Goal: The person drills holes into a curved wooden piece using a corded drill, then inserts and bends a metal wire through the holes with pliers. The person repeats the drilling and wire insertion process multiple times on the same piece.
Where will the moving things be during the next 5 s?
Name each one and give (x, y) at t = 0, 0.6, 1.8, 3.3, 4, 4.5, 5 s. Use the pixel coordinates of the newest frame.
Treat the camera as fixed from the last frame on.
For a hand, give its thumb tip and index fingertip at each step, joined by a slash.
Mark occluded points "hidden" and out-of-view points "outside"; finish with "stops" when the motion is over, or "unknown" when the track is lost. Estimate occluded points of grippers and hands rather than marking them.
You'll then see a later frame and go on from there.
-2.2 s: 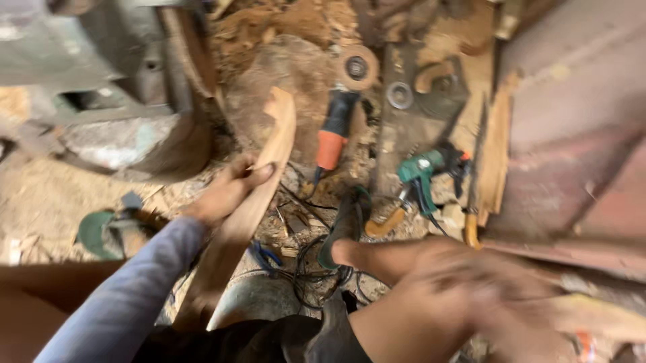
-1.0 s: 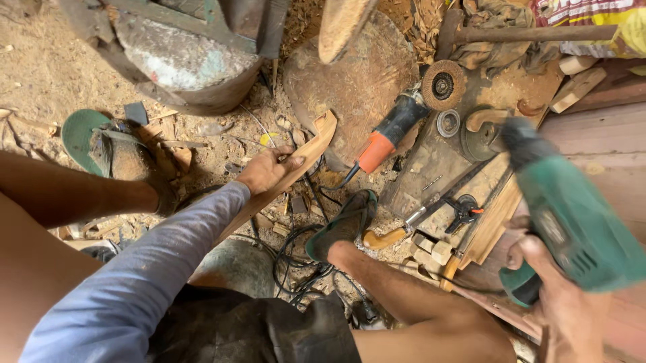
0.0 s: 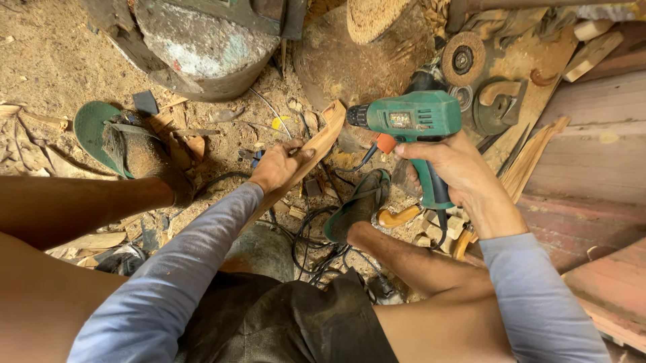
green corded drill: (416, 121) (416, 116) (417, 108) (420, 108) (420, 109) (415, 108) (411, 106)
right hand: (399, 150)/(401, 127) (400, 146)/(401, 131) (401, 139)/(402, 126) (404, 140)/(403, 128) (405, 139)/(403, 126) (399, 138)/(397, 130) (396, 136)/(393, 127)

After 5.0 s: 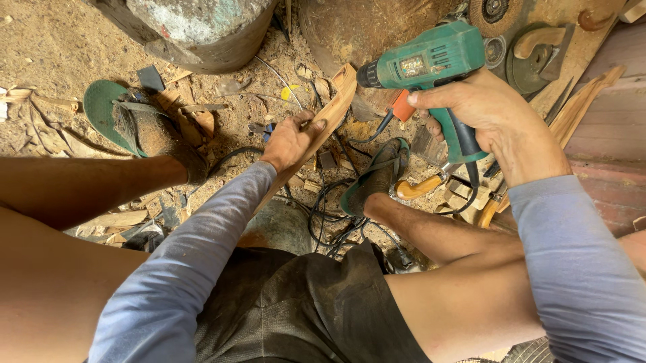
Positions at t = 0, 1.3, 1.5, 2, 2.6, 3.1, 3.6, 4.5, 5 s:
curved wooden piece: (311, 147) (327, 125) (335, 115) (338, 111) stops
green corded drill: (430, 64) (409, 64) (408, 63) (411, 57) (425, 53) (420, 50) (416, 50) (395, 54) (392, 54)
left hand: (324, 124)/(314, 120) (334, 115)/(323, 111) (333, 117)/(323, 106) (333, 115)/(325, 103) (334, 116)/(325, 108) (340, 109)/(330, 105) (334, 115)/(325, 107) (333, 115)/(321, 109) (333, 116)/(324, 117)
right hand: (412, 100)/(409, 90) (391, 100)/(389, 92) (393, 101)/(391, 94) (400, 97)/(400, 83) (410, 95)/(411, 78) (407, 90)/(407, 77) (399, 90)/(400, 79) (383, 95)/(383, 89) (380, 94)/(381, 88)

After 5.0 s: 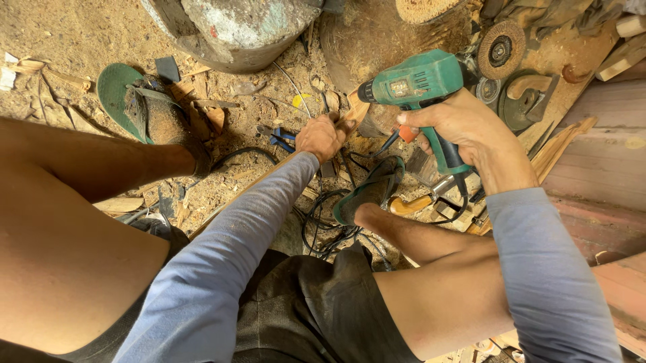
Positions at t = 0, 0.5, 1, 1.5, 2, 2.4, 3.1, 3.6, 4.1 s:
curved wooden piece: (347, 124) (349, 121) (348, 121) (338, 143) (344, 129) stops
green corded drill: (417, 85) (417, 88) (424, 88) (456, 115) (424, 117) (422, 118) (411, 120) (405, 120) (402, 117)
right hand: (401, 118)/(401, 113) (401, 121)/(401, 115) (407, 123)/(406, 118) (436, 149)/(438, 126) (410, 149)/(410, 131) (407, 150)/(408, 138) (396, 152)/(399, 140) (391, 151)/(393, 139) (389, 148)/(391, 136)

